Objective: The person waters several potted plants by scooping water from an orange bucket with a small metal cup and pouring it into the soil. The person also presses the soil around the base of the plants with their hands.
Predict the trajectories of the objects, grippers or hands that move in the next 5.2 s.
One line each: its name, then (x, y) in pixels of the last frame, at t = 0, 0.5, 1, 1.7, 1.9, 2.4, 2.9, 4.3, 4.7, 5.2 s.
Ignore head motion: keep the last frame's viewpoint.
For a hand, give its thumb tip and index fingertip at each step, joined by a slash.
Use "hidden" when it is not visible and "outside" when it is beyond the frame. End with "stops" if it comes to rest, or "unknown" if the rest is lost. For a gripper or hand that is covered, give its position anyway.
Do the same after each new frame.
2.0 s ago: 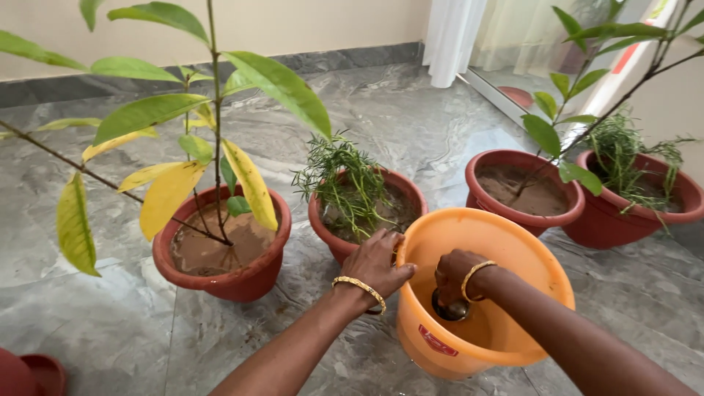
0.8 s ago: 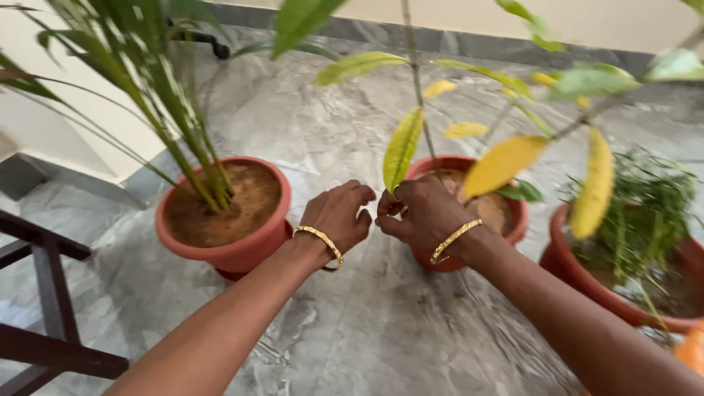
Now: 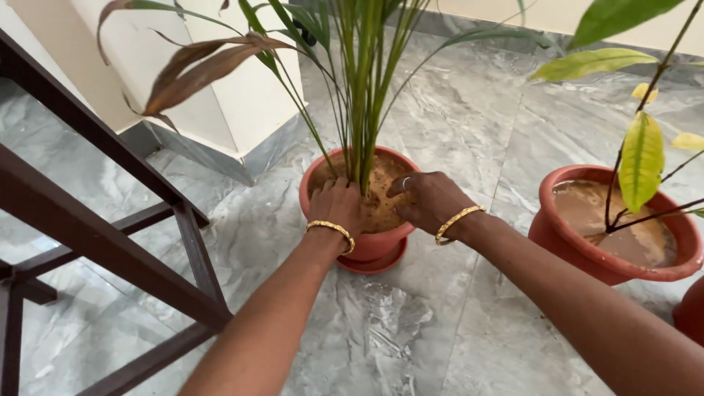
left hand: (360, 205)/(354, 198) (365, 212)/(332, 187) (367, 212)/(337, 189) (361, 220)/(339, 198) (362, 221)/(338, 194) (366, 227)/(335, 190) (368, 227)/(343, 192) (353, 229)/(339, 224) (326, 223)/(332, 199) (325, 221)/(332, 197)
right hand: (401, 210)/(395, 195) (389, 221)/(386, 212) (382, 226)/(383, 207) (378, 227)/(388, 209) (379, 229)/(382, 208) (381, 231)/(394, 206) (381, 213)/(379, 192) (383, 232)/(381, 224) (368, 237)/(346, 227) (355, 236)/(341, 229)

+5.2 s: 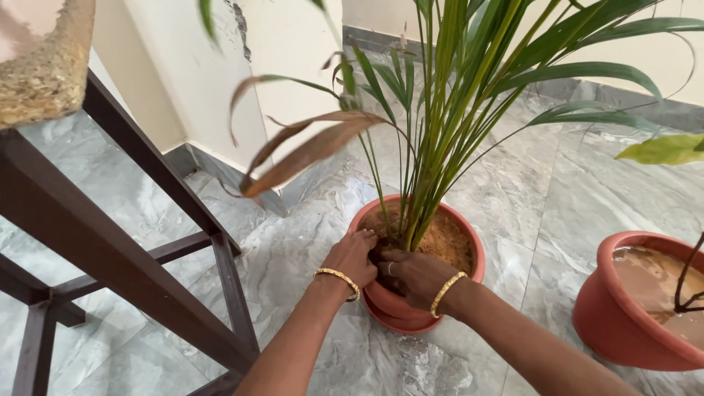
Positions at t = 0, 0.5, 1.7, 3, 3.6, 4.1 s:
left hand: (366, 261)/(373, 236) (369, 262)/(376, 244) (402, 267)/(387, 233) (410, 261)/(398, 223) (415, 268)/(387, 259) (425, 271)/(394, 264)
right hand: (400, 282)/(385, 273) (417, 288)/(384, 276) (452, 279)/(425, 259) (442, 249)/(425, 228) (450, 284)/(453, 256) (439, 275)/(445, 255)

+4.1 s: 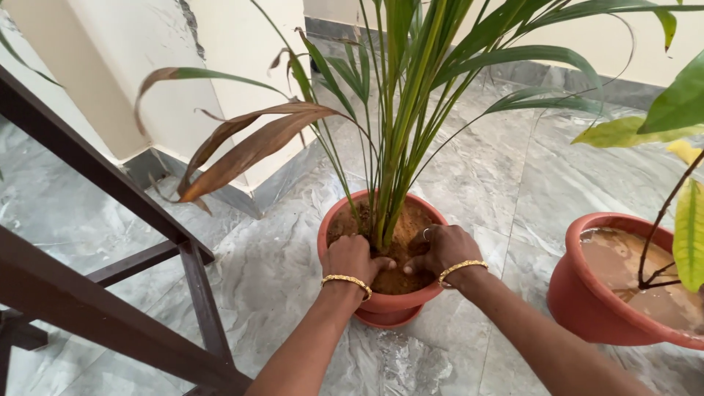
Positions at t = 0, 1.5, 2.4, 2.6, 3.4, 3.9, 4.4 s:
left hand: (394, 266)/(364, 261) (380, 274)/(378, 273) (420, 274)/(404, 252) (411, 271)/(400, 253) (372, 263)/(365, 216) (375, 268)/(376, 200) (376, 268)/(369, 212)
right hand: (409, 270)/(416, 248) (395, 276)/(388, 266) (418, 241)/(420, 237) (423, 247)/(429, 247) (421, 244)/(405, 224) (403, 232)/(387, 217) (423, 236)/(403, 223)

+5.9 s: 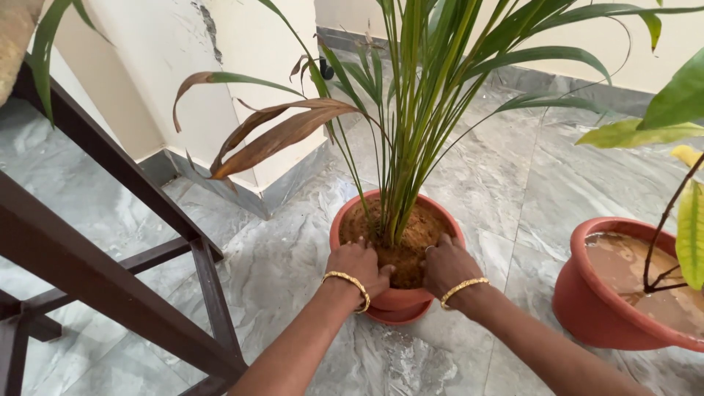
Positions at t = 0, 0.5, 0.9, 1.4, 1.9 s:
left hand: (390, 269)/(364, 264) (379, 266)/(363, 246) (379, 256)/(368, 227) (384, 261)/(370, 265) (370, 268)/(362, 265)
right hand: (428, 272)/(440, 272) (435, 255)/(423, 251) (437, 245)/(421, 222) (413, 257)/(415, 255) (418, 264)/(432, 258)

